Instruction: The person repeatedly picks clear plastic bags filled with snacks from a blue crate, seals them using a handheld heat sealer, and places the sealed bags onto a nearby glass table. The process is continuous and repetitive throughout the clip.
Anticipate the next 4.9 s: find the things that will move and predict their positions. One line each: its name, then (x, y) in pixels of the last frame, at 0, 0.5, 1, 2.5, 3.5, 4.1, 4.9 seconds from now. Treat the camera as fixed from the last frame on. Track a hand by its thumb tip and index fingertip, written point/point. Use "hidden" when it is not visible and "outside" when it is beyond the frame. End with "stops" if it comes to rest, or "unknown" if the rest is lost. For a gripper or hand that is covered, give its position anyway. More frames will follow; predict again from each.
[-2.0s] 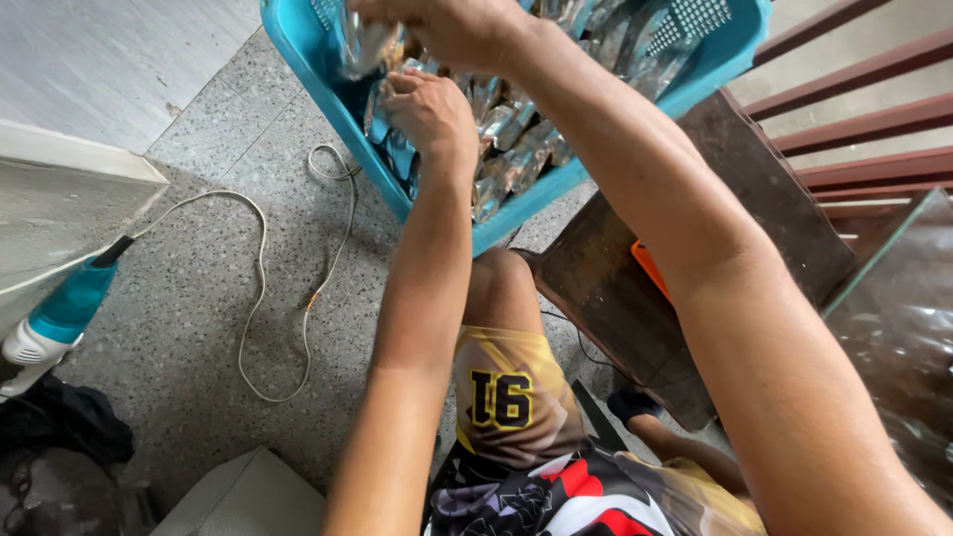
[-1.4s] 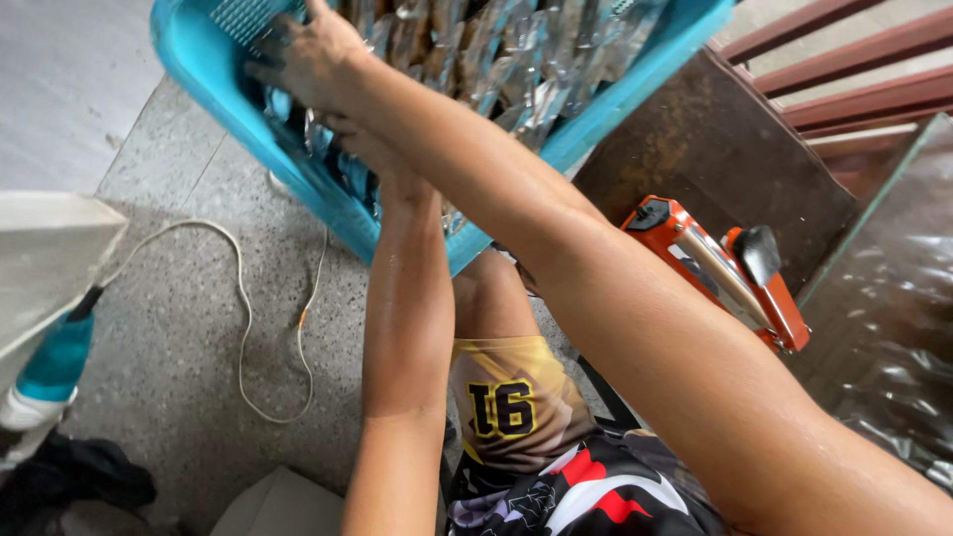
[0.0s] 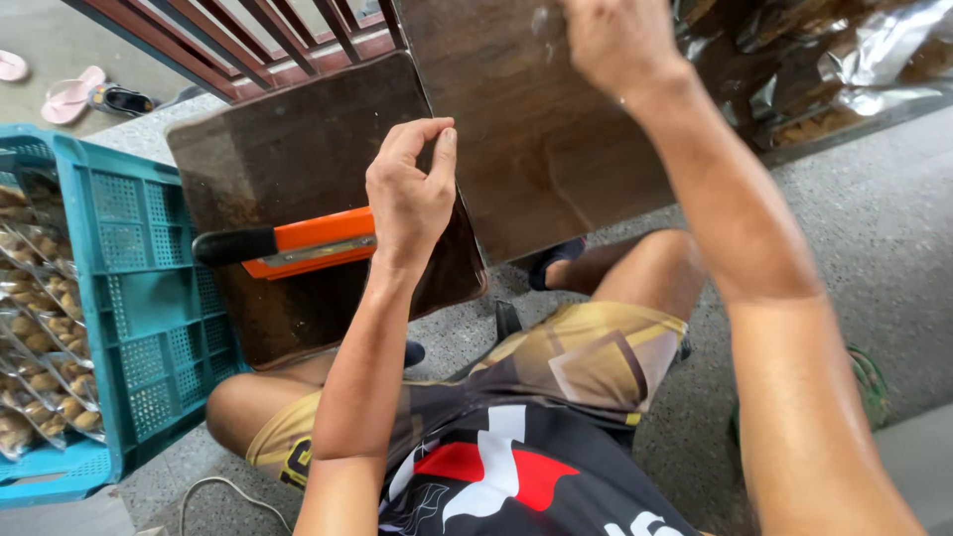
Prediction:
orange heat sealer: (310, 244) (310, 244) (310, 244) (317, 257) (316, 259) (332, 247) (332, 247)
clear bag of snacks: hidden outside (409, 358) (317, 320) (320, 319) (254, 371) outside
left hand: (445, 132)/(442, 122) (362, 138)/(362, 122) (419, 414)/(395, 330) (291, 319)/(316, 305) (295, 321)/(319, 307) (214, 409)/(251, 355) outside

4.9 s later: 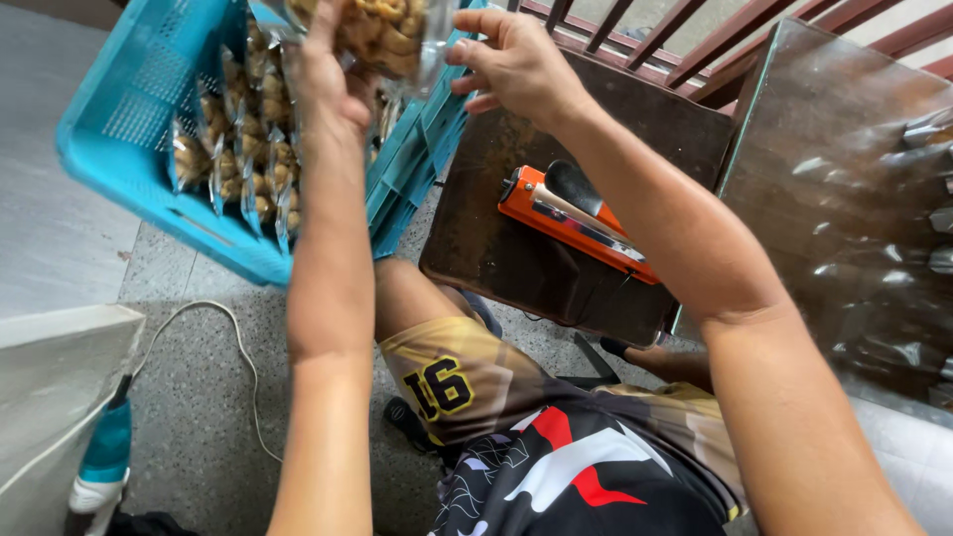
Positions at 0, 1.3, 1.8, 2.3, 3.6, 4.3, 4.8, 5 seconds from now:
orange heat sealer: (578, 223) (578, 223) (578, 223) (578, 223) (562, 232) (562, 232) (604, 248) (612, 240)
clear bag of snacks: (372, 30) outside stops
clear bag of snacks: hidden hidden outside (622, 347) (570, 287) (566, 289) (560, 313) (537, 333)
left hand: (326, 8)/(332, 15) (872, 175)/(887, 167) (891, 300)/(933, 195) (597, 354)/(589, 310) (565, 265)/(567, 266) (564, 269)/(563, 267) (547, 301)/(550, 288) (513, 329)/(527, 306)

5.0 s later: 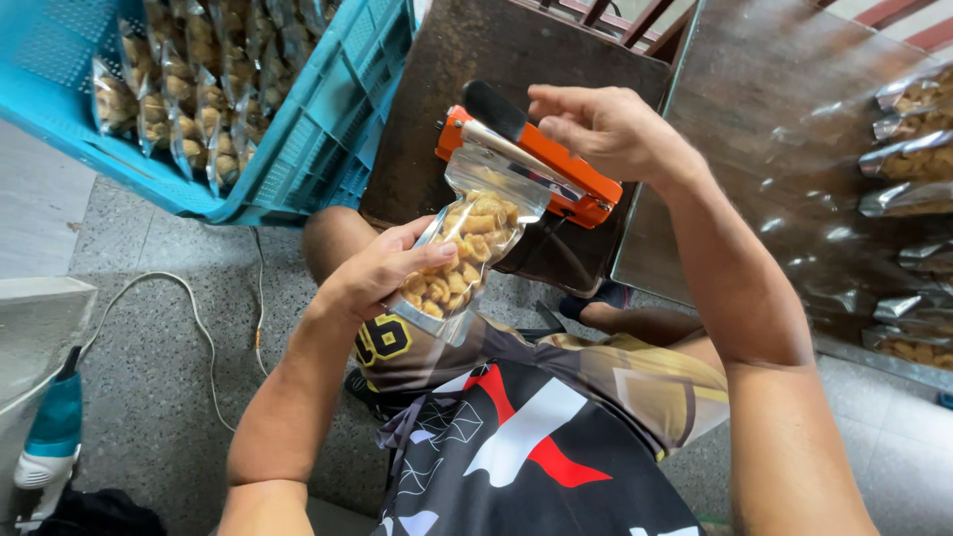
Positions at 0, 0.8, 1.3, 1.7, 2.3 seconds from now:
clear bag of snacks: (466, 246) outside outside outside hidden
left hand: (450, 249)/(472, 234) outside outside outside (878, 163)/(867, 169)
right hand: (547, 132)/(527, 95) outside outside (382, 22)/outside (876, 218)/(923, 153)

